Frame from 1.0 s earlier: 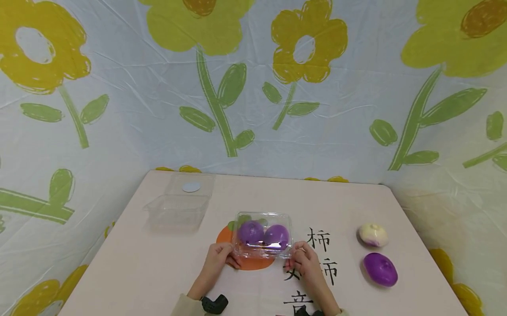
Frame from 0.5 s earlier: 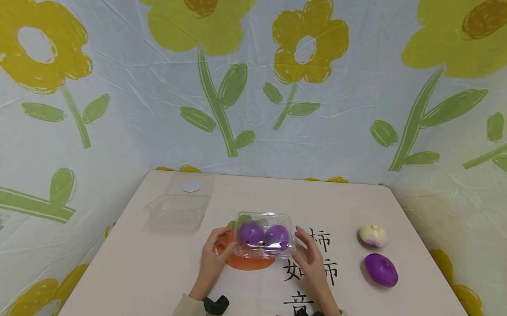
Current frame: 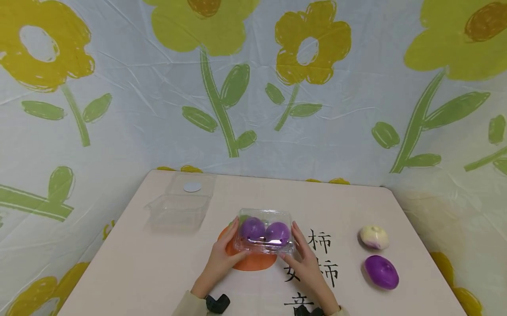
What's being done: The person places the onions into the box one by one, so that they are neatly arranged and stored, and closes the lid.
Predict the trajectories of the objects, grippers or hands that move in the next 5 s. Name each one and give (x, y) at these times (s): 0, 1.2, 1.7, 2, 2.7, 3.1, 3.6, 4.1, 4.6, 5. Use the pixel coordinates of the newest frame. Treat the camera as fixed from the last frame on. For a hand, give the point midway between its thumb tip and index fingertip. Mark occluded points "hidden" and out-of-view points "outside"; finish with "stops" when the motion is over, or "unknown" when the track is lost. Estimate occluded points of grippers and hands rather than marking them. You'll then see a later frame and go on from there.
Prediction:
clear plastic box holding two purple onions: (265, 232) (264, 194) (264, 187) stops
clear plastic clamshell box with oval label: (181, 205) (181, 205) (181, 205) (181, 205) (181, 205) (181, 205) (181, 206) (183, 212) (182, 229) (188, 241)
left hand: (245, 237) (247, 196) (247, 189) (247, 185) (202, 175) (153, 185) (148, 204) (147, 213) (145, 232) (151, 248)
right hand: (287, 241) (284, 200) (283, 192) (287, 188) (263, 179) (216, 203) (203, 213) (204, 222) (206, 241) (214, 253)

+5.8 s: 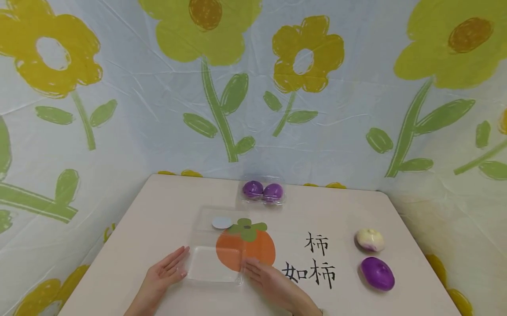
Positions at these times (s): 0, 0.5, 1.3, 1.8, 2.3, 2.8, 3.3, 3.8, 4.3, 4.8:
clear plastic clamshell box with oval label: (218, 248) (241, 251) (258, 251) stops
left hand: (184, 261) (209, 263) (232, 267) (235, 261) stops
right hand: (249, 261) (274, 265) (295, 263) (292, 261) (291, 261) (293, 259) (319, 246) (371, 244) (389, 256) (385, 263)

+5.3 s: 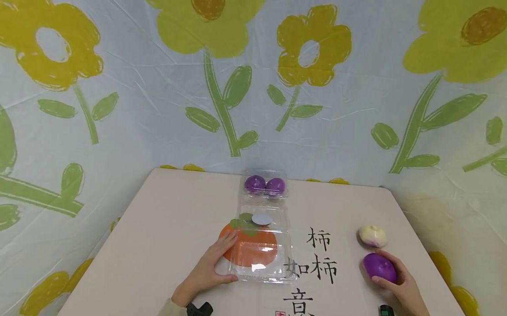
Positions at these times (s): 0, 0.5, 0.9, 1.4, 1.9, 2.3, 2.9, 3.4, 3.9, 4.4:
purple onion: (380, 269) (380, 269) (374, 268) (364, 259) (348, 249) (333, 240) (294, 241) (267, 248) (253, 252) (251, 254)
right hand: (380, 263) (377, 263) (370, 263) (362, 256) (345, 246) (329, 239) (291, 240) (261, 248) (249, 252) (246, 255)

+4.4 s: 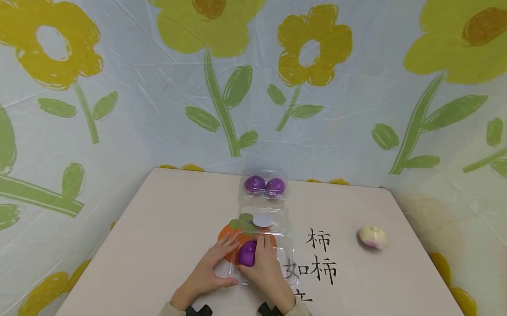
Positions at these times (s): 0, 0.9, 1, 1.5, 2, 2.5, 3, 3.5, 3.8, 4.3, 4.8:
right hand: (245, 255) (250, 256) (251, 257) (256, 251) (285, 232) (350, 217) (382, 227) (377, 235) stops

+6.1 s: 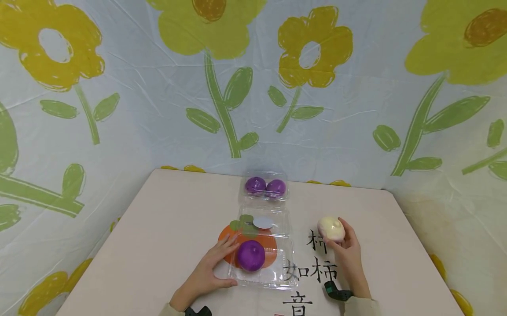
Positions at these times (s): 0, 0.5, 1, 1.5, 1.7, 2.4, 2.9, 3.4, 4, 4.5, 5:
white onion: (331, 229) (314, 232) (296, 242) (285, 258) (280, 260) (276, 262) stops
right hand: (334, 230) (317, 232) (297, 244) (285, 260) (281, 262) (275, 263) (274, 257) (294, 234) stops

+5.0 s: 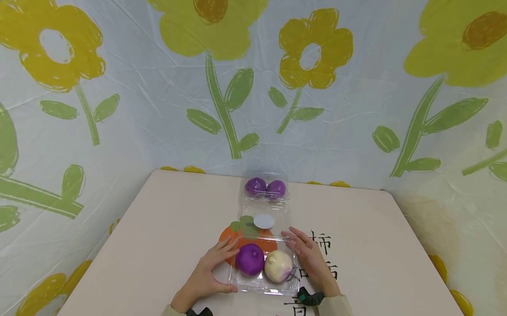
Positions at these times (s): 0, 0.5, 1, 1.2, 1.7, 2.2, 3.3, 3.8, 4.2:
left hand: (239, 273) (238, 274) (237, 275) (238, 274) (240, 269) (241, 269) (239, 269) (225, 244) (234, 253)
right hand: (292, 234) (292, 236) (292, 238) (293, 236) (293, 225) (296, 201) (300, 242) (299, 255) (299, 258)

